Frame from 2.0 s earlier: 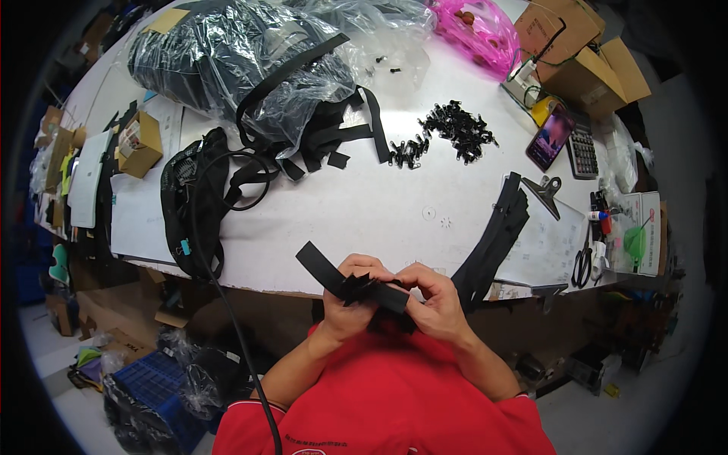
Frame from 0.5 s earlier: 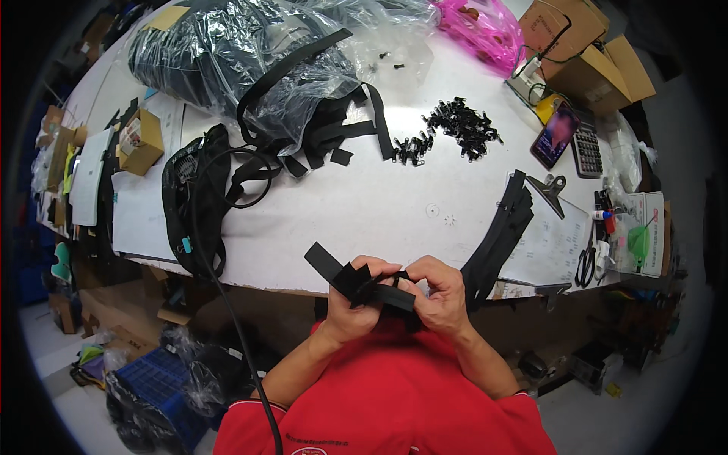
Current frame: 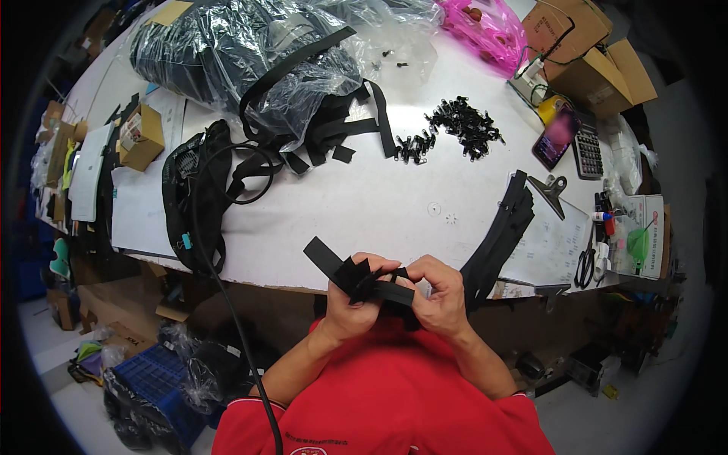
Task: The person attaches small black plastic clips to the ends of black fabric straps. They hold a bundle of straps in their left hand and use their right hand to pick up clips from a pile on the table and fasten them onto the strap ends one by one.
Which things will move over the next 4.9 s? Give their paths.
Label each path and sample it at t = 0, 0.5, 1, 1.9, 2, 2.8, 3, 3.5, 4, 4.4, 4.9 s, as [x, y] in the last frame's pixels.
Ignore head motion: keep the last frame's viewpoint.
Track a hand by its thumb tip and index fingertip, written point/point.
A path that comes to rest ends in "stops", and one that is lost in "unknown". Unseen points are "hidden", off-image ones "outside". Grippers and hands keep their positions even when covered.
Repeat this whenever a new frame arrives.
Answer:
bundle of black fabric straps: [354, 280] [356, 289] [373, 266] [358, 264] [359, 264] [346, 271] [347, 276] [356, 265] [360, 271] stops
black fabric strap: hidden hidden [475, 267] [407, 283] [408, 283] [399, 290] [396, 288] [395, 292] stops
small black clip: hidden hidden hidden hidden hidden [417, 157] [421, 164] [411, 268] [409, 274] [407, 277] [404, 281]
left hand: [387, 281]/[394, 267] [380, 286]/[387, 277] [391, 267]/[403, 252] [404, 273]/[399, 262] [405, 274]/[400, 262] [384, 271]/[385, 272] [381, 274]/[385, 271] [395, 274]/[394, 263] [402, 278]/[399, 267] [395, 275]/[399, 264] [394, 276]/[403, 268]
right hand: [402, 282]/[406, 279] [403, 280]/[406, 274] [483, 258]/[488, 261] [421, 273]/[418, 257] [424, 270]/[421, 252] [418, 163]/[424, 158] [423, 172]/[428, 168] [416, 272]/[415, 256] [415, 282]/[418, 269] [414, 292]/[420, 277] [408, 284]/[407, 283]

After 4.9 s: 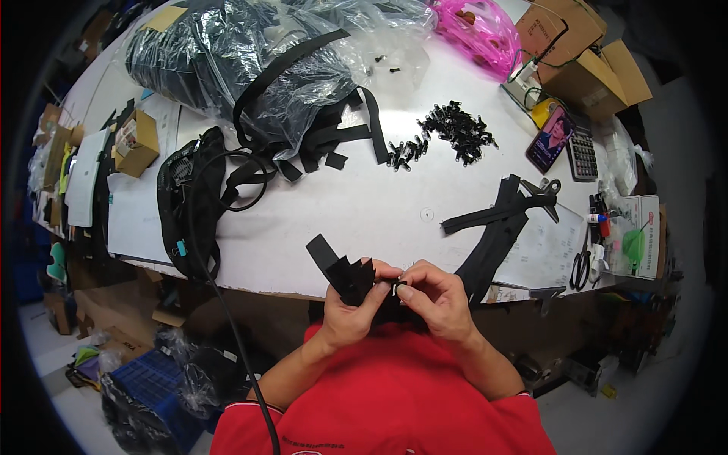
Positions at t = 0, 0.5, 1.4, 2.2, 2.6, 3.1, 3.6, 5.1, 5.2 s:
bundle of black fabric straps: [353, 281] [352, 291] [349, 298] [342, 295] [357, 267] [384, 279] [354, 260] [333, 267] [342, 272]
black fabric strap: [389, 303] [390, 306] [386, 309] [386, 309] [386, 298] [400, 262] hidden hidden hidden
black fabric strap: hidden hidden hidden hidden hidden [464, 282] [401, 288] [366, 294] [378, 296]
small black clip: hidden hidden hidden hidden hidden hidden hidden [400, 216] [404, 255]
left hand: [387, 283]/[395, 274] [385, 285]/[391, 274] [375, 287]/[382, 278] [381, 291]/[379, 286] [382, 274]/[384, 277] [401, 286]/[416, 269] [383, 269]/[390, 254] [369, 270]/[370, 262] [380, 276]/[379, 267]
right hand: [401, 290]/[401, 289] [396, 288]/[400, 286] [387, 291]/[392, 289] [394, 289]/[399, 279] [382, 314]/[387, 303] [476, 246]/[490, 215] [423, 268]/[423, 255] [410, 215]/[408, 208] [410, 260]/[408, 250]

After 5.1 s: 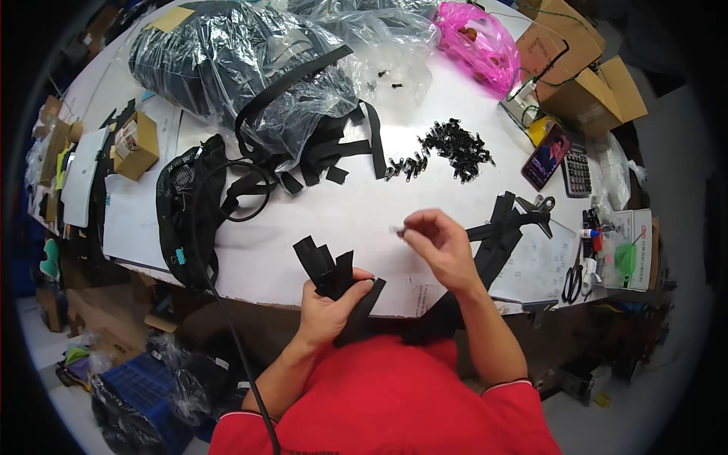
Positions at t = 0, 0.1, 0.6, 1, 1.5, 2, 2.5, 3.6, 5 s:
bundle of black fabric straps: [332, 280] [341, 286] [352, 295] [355, 299] [353, 293] [353, 291] [352, 291] [357, 291] [367, 293]
black fabric strap: [364, 307] [376, 310] [392, 314] [393, 317] [386, 314] [383, 317] [379, 321] [376, 327] [387, 272]
small black clip: [399, 232] [402, 270] [405, 293] [405, 298] [402, 297] [398, 297] [389, 288] hidden hidden
left hand: [368, 284]/[369, 276] [378, 290]/[377, 282] [394, 300]/[392, 289] [397, 305]/[391, 292] [385, 295]/[390, 286] [385, 293]/[392, 283] [383, 296]/[390, 284] [384, 298]/[381, 294] [384, 306]/[395, 288]
right hand: [410, 231]/[407, 224] [408, 275]/[407, 265] [412, 300]/[417, 288] [408, 306]/[414, 292] [403, 308]/[406, 301] [399, 301]/[398, 301] [395, 301]/[396, 296] [390, 309]/[393, 301] [414, 284]/[408, 261]

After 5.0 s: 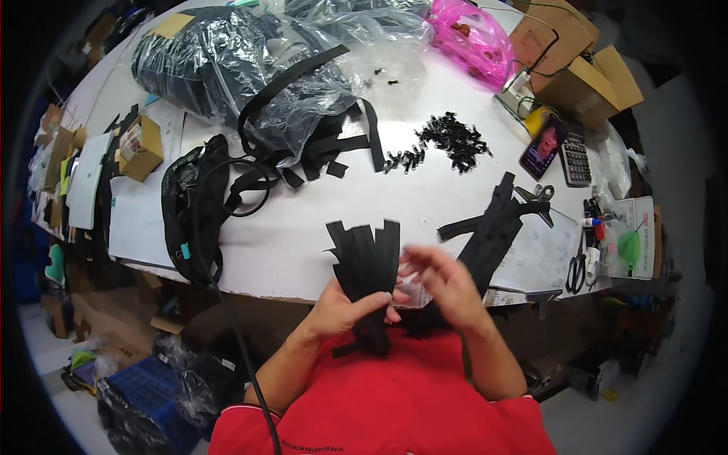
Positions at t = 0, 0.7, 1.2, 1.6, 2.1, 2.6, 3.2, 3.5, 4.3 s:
bundle of black fabric straps: [369, 282] [371, 248] [331, 261] [356, 297] [257, 284] [320, 259] [356, 263] [360, 266] [362, 273]
black fabric strap: hidden [406, 335] [426, 294] [400, 307] [327, 302] [355, 296] [393, 301] stops
small black clip: hidden hidden hidden [392, 163] [394, 164] [433, 234] [411, 271] [408, 275] [403, 279]
left hand: [385, 295]/[395, 277] [378, 256]/[402, 260] [339, 253]/[360, 260] [384, 291]/[386, 277] [316, 280]/[307, 273] [363, 273]/[362, 268] [399, 278]/[397, 269] [400, 281]/[398, 271] [395, 282]/[390, 279]
right hand: [414, 272]/[408, 250] [420, 332]/[416, 326] [445, 260]/[448, 252] [402, 284]/[399, 273] [402, 165]/[401, 159] [432, 237]/[427, 228] [412, 281]/[416, 267] [412, 283]/[415, 273] [414, 284]/[411, 281]

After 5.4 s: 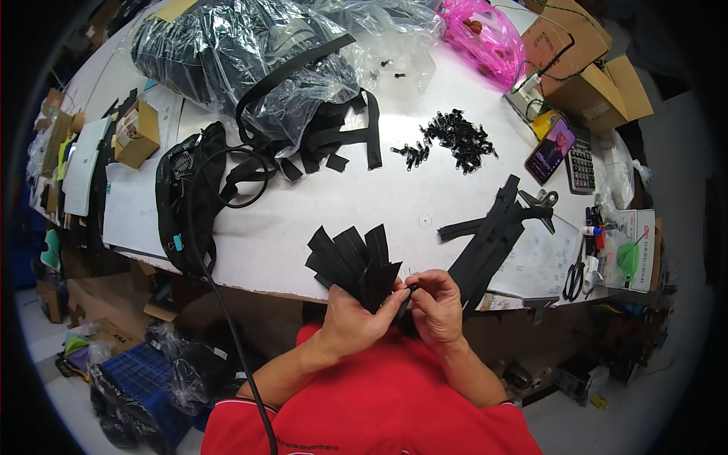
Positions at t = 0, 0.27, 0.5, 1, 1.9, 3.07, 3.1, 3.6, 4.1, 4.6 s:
bundle of black fabric straps: [366, 281] [367, 282] [368, 282] [365, 282] [351, 270] [350, 271] [348, 271] [345, 281] [337, 283] [357, 273]
black fabric strap: [403, 308] [402, 310] [402, 311] [399, 311] [388, 304] [388, 305] stops
small black clip: [412, 288] [412, 289] [412, 290] [409, 291] [408, 285] [398, 279] [397, 279] [395, 282] [394, 285] hidden
left hand: [402, 292]/[398, 288] [402, 293]/[397, 289] [401, 293]/[397, 288] [398, 294]/[397, 290] [386, 282]/[393, 274] [385, 283]/[393, 272] [385, 283]/[393, 273] [379, 286]/[384, 275] [379, 289]/[382, 283] [386, 287]/[389, 288]
right hand: [416, 294]/[421, 276] [411, 296]/[420, 281] [415, 293]/[420, 284] [419, 296]/[416, 287] [404, 291]/[402, 289] [393, 287]/[397, 287] [393, 287]/[397, 287] [392, 292]/[396, 290] [395, 291]/[397, 285] [398, 296]/[400, 287]

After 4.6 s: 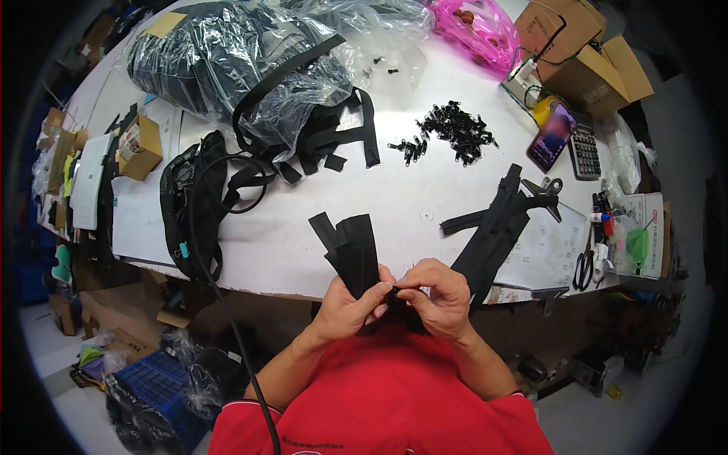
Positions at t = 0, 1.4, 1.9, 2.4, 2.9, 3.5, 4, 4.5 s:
bundle of black fabric straps: [358, 271] [380, 276] [361, 281] [318, 280] [336, 267] [343, 279] [348, 286] [357, 289]
black fabric strap: [390, 307] [402, 271] hidden hidden hidden hidden hidden hidden
black fabric strap: hidden [471, 266] [401, 292] [368, 300] [376, 297] [387, 303] [393, 306] [397, 306]
small black clip: hidden [396, 147] [396, 147] [399, 146] [407, 244] [394, 282] [397, 283] [397, 288]
left hand: [388, 284]/[391, 285] [397, 281]/[410, 272] [397, 288]/[400, 278] [363, 287]/[362, 284] [377, 279]/[378, 272] [387, 287]/[383, 275] [393, 290]/[389, 279] [395, 292]/[393, 280]
right hand: [400, 293]/[401, 284] [498, 241]/[516, 215] [416, 284]/[412, 264] [407, 150]/[407, 141] [414, 243]/[411, 239] [406, 284]/[403, 273] [410, 289]/[412, 268] [414, 290]/[415, 280]

